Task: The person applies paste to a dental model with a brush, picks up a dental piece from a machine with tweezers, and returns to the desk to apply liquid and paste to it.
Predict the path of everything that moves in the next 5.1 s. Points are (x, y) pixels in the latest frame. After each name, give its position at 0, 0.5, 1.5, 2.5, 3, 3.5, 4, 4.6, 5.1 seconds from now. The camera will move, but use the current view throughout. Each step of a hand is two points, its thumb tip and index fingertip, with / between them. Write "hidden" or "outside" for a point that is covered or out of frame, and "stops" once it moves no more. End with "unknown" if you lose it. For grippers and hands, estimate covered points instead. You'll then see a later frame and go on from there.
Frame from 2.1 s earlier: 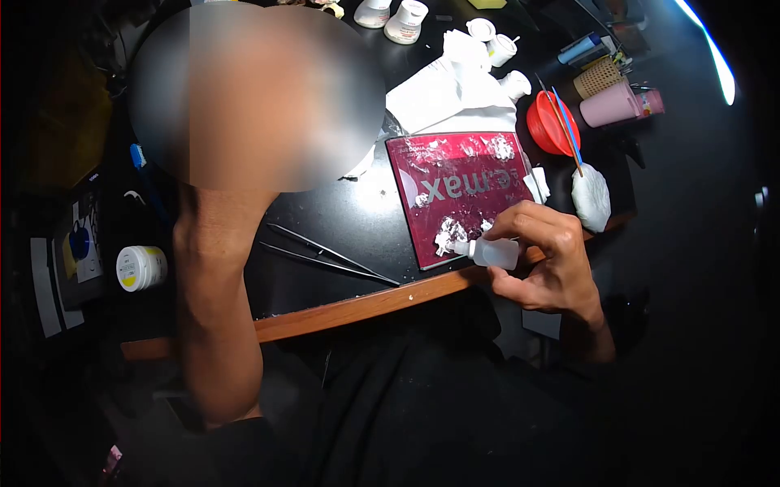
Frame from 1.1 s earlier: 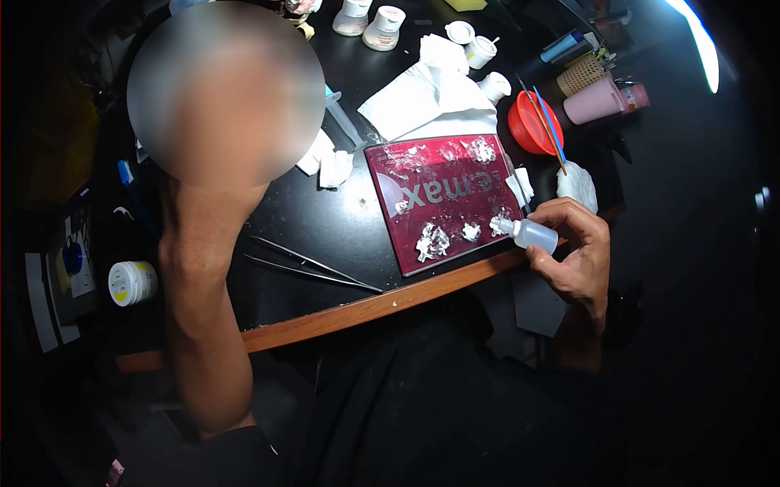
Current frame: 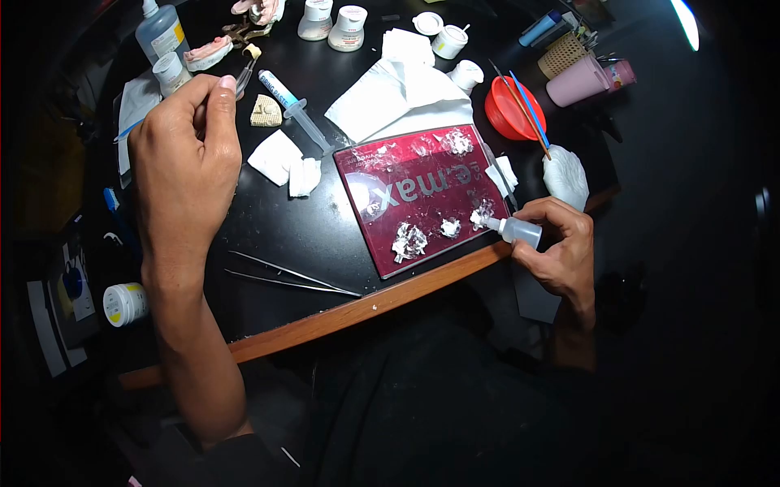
small clear dropper bottle: (518, 230) (458, 220) (319, 247) stops
metal holding tweezers: (244, 78) (246, 104) (276, 103) (325, 107) (328, 111) stops
small ivory dental crown: (253, 51) (271, 63) (307, 73) (352, 94) (354, 99) (352, 101) stops
blue plastic spatula: (530, 110) (530, 110) (532, 99) (429, 250) (420, 260) (433, 260) (464, 245) (462, 247) (491, 236)
left hand: (229, 85)/(227, 97) (260, 103)/(250, 101) (280, 109)/(285, 86) (307, 121)/(325, 94) (309, 123)/(324, 98) stops
right hand: (520, 239)/(521, 218) (458, 242)/(448, 198) (550, 103)/(550, 101) (451, 270)/(441, 243) (440, 282)/(430, 256) (454, 278)/(447, 253) (476, 264)/(476, 243) (473, 267)/(474, 246) (498, 255)/(498, 236)

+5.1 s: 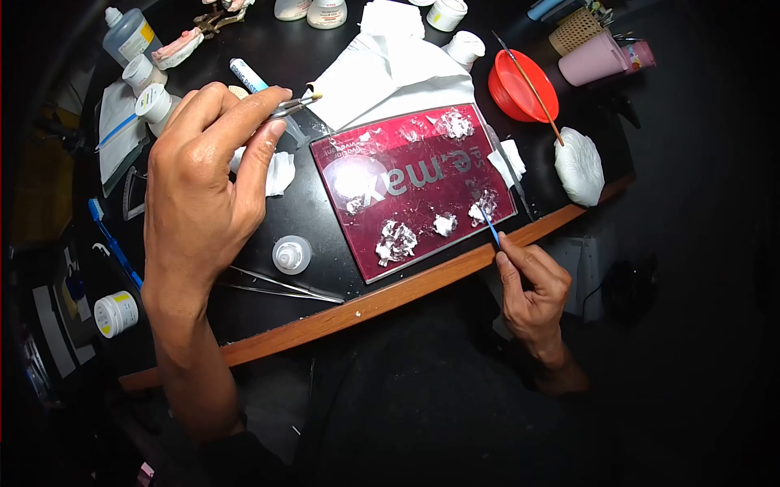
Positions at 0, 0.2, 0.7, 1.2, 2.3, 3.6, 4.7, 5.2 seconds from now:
metal holding tweezers: (289, 106) (291, 106) (289, 106) (284, 104) (288, 105) (315, 124) (282, 99) (304, 106)
small ivory dental crown: (314, 91) (317, 93) (316, 92) (309, 88) (311, 93) (347, 133) (311, 105) (333, 115)
blue plastic spatula: (494, 231) (492, 232) (513, 229) (555, 99) (591, 169) (538, 65) (544, 82) (544, 82)
thin wooden-handled brush: (533, 89) (533, 89) (533, 89) (533, 89) (533, 89) (552, 71) (604, 131) (623, 234)
left hand: (266, 125)/(287, 89) (268, 124)/(288, 89) (269, 123)/(287, 89) (267, 125)/(272, 93) (270, 127)/(274, 94) (274, 144)/(302, 110) (266, 116)/(275, 84) (291, 121)/(300, 93)
right hand: (500, 254)/(501, 233) (497, 255)/(498, 234) (516, 248)/(520, 226) (565, 105)/(562, 100) (596, 176)/(593, 172) (561, 85)/(566, 78) (589, 119)/(587, 114) (619, 218)/(623, 220)

